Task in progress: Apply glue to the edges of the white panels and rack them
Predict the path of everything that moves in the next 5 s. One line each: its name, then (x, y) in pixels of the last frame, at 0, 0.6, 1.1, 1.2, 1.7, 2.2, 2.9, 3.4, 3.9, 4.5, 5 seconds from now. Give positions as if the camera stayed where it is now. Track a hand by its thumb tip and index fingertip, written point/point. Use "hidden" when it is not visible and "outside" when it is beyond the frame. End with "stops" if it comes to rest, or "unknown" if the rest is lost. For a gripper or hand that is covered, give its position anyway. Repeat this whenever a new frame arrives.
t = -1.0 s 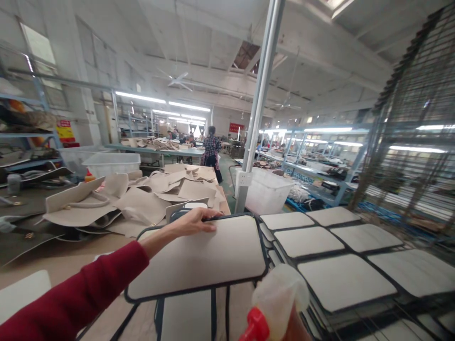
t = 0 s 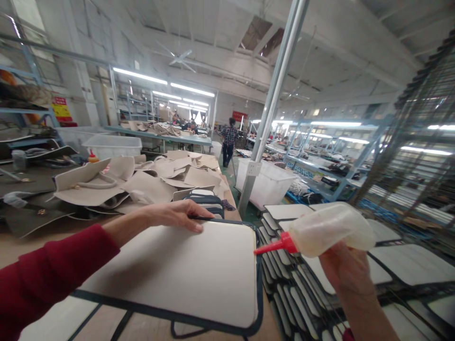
glue squeeze bottle with red nozzle: (326, 231) (332, 244) (334, 248) (334, 249) (334, 256) (338, 260) (344, 265) (337, 262) (326, 260) (311, 260) (305, 263)
white panel with dark trim: (178, 270) (173, 271) (172, 267) (172, 266) (171, 263) (170, 258) (178, 270) (192, 272) (191, 274) (192, 278) (199, 276)
left hand: (205, 233)/(220, 229) (201, 231)/(217, 230) (199, 229)/(214, 229) (198, 228)/(214, 229) (198, 227)/(212, 226) (195, 223)/(209, 219) (198, 224)/(210, 216) (203, 231)/(212, 221) (203, 230)/(212, 221) (206, 227)/(213, 222) (208, 222)/(213, 220)
right hand: (332, 232)/(333, 213) (335, 244)/(330, 221) (329, 247)/(331, 223) (327, 249)/(331, 226) (331, 254)/(329, 232) unknown

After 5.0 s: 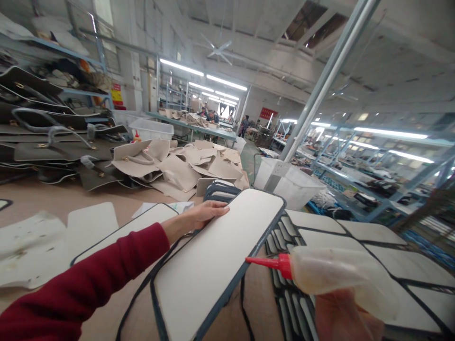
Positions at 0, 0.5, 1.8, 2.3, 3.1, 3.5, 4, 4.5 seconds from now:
glue squeeze bottle with red nozzle: (336, 273) (331, 279) hidden (333, 243) (299, 249) (284, 252) (276, 265) (300, 233)
white panel with dark trim: (219, 256) (225, 252) (230, 229) (233, 250) (231, 247) (220, 250) stops
left hand: (234, 210)/(236, 210) (235, 206)/(236, 206) (233, 192)/(233, 191) (242, 208)/(246, 200) (239, 219)/(248, 202) (232, 219)/(241, 203) (229, 219)/(235, 203) (231, 222)/(239, 206)

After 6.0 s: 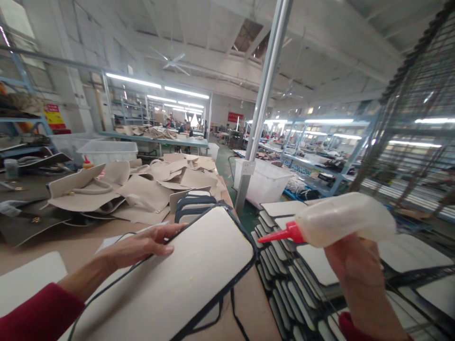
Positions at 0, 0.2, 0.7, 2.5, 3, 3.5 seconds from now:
glue squeeze bottle with red nozzle: (339, 220) (326, 222) (316, 235) hidden hidden hidden
white panel with dark trim: (174, 282) (169, 288) (166, 289) outside outside outside
left hand: (173, 250)/(193, 225) (171, 255)/(193, 231) (168, 255)/(192, 230) (384, 333)/(370, 304) (388, 337)/outside (349, 310)/(318, 273)
right hand: (344, 226)/(339, 209) (327, 226)/(326, 210) (320, 240)/(314, 217) unknown

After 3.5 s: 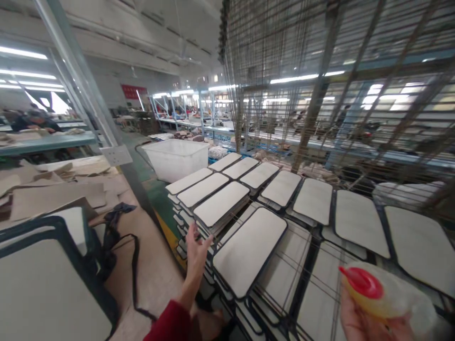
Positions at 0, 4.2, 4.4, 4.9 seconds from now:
glue squeeze bottle with red nozzle: (387, 296) (189, 204) (196, 205) (235, 214)
white panel with dark trim: (46, 294) outside (68, 321) outside
left hand: (214, 236)/(200, 224) (42, 305)/(64, 304) (112, 300)/(134, 301) outside
right hand: (388, 297)/(370, 280) (188, 201)/(199, 194) (198, 202)/(205, 195) (244, 214)/(241, 204)

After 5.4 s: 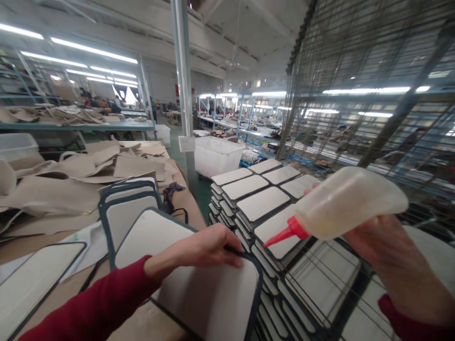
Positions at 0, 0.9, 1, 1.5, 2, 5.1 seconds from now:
glue squeeze bottle with red nozzle: (345, 204) (271, 192) (312, 180) (295, 189) (270, 207) hidden
white panel with dark trim: (188, 279) (147, 262) (148, 266) (147, 278) (145, 286) (133, 280)
left hand: (241, 268)/(236, 270) (199, 258)/(208, 265) (198, 260)/(206, 265) (199, 275)/(205, 274) (201, 287)/(208, 287) (187, 223)/(191, 229)
right hand: (355, 213)/(343, 182) (282, 193)/(271, 168) (300, 188)/(293, 162) (295, 189)/(296, 178) (280, 207)/(271, 189) unknown

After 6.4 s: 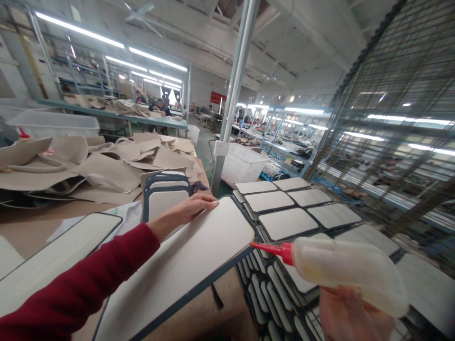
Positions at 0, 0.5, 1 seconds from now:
glue squeeze bottle with red nozzle: (344, 268) (334, 253) (318, 244)
left hand: (223, 206)/(221, 208) (222, 205)/(215, 207) (216, 204)/(207, 208)
right hand: (342, 267)/(352, 257) (331, 258)/(342, 261) (319, 249)/(328, 241)

